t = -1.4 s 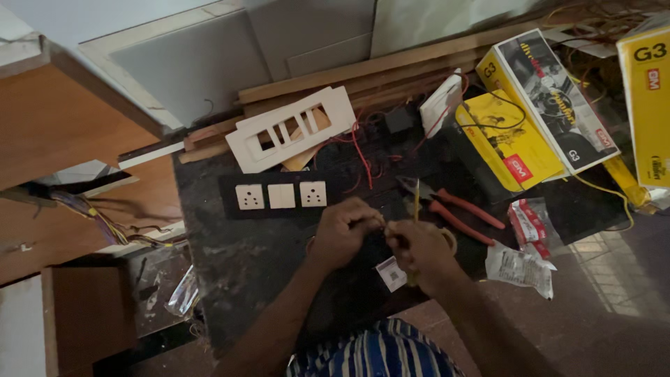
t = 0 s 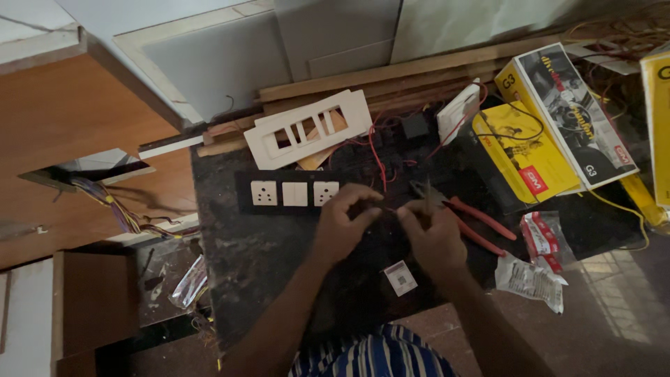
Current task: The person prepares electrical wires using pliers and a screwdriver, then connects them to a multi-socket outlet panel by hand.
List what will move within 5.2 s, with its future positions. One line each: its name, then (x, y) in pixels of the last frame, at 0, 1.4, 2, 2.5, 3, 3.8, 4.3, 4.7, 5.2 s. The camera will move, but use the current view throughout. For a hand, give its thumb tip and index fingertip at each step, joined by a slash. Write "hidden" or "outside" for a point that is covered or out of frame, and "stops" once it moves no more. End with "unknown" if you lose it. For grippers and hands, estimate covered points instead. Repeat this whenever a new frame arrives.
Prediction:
yellow tester screwdriver: (428, 207) (409, 224) hidden hidden hidden hidden (416, 182) (389, 201) (379, 216)
short red wire piece: (389, 210) (365, 217) (365, 217) (365, 217) (365, 217) (365, 217) (365, 217) (351, 216) (361, 226)
left hand: (378, 213)/(377, 200) (377, 240)/(364, 224) (368, 241)/(360, 228) (370, 244)/(362, 229) (372, 243)/(358, 228) (369, 244)/(357, 227) (370, 243)/(359, 226) (373, 246)/(363, 226) (372, 248)/(361, 227)
right hand: (402, 211)/(402, 213) (390, 232)/(404, 230) (355, 238)/(361, 219) (353, 221)/(363, 210) (354, 221)/(368, 207) (373, 216)/(379, 215) (400, 219)/(404, 199) (372, 220)/(370, 213) (380, 228)/(387, 222)

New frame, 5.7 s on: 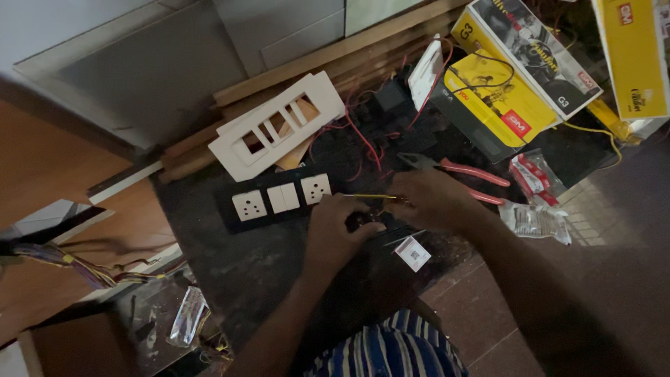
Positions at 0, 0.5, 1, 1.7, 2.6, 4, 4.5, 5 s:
yellow tester screwdriver: (385, 197) (386, 200) (380, 203) (384, 198) (388, 203) (419, 197) hidden hidden
right hand: (391, 209)/(393, 202) (389, 209)/(395, 203) (387, 214)/(394, 207) (385, 212)/(388, 205) (379, 221)/(380, 211) (400, 216)/(414, 206) (385, 213)/(399, 199) (384, 207)/(380, 197)

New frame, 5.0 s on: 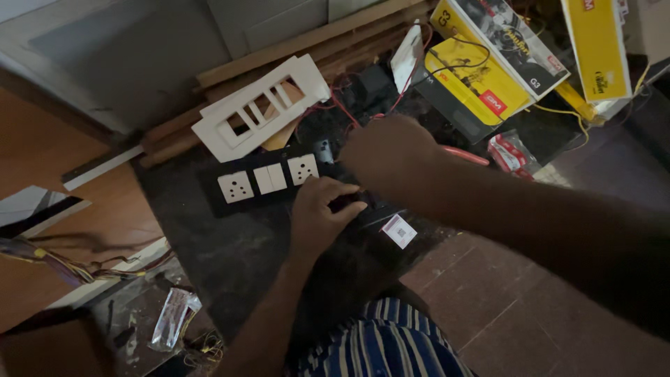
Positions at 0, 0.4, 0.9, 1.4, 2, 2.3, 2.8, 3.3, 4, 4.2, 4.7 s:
right hand: (375, 180)/(371, 172) (370, 182)/(368, 173) (369, 180)/(370, 171) (361, 179)/(364, 172) (363, 188)/(357, 165) (368, 181)/(373, 160) (372, 180)/(373, 162) (360, 180)/(363, 163) (369, 190)/(372, 169) (374, 186)/(385, 176) (371, 182)/(381, 171)

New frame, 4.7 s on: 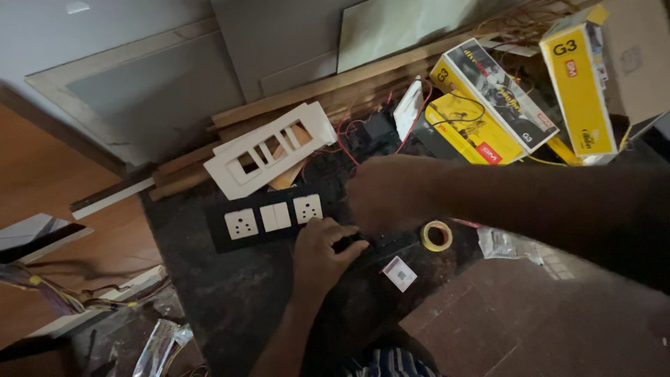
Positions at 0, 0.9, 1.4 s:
left hand: (367, 246)/(353, 231) (366, 246)/(356, 230) (375, 239)/(366, 222)
right hand: (378, 223)/(388, 214) (376, 225)/(374, 209) (415, 201)/(412, 197)

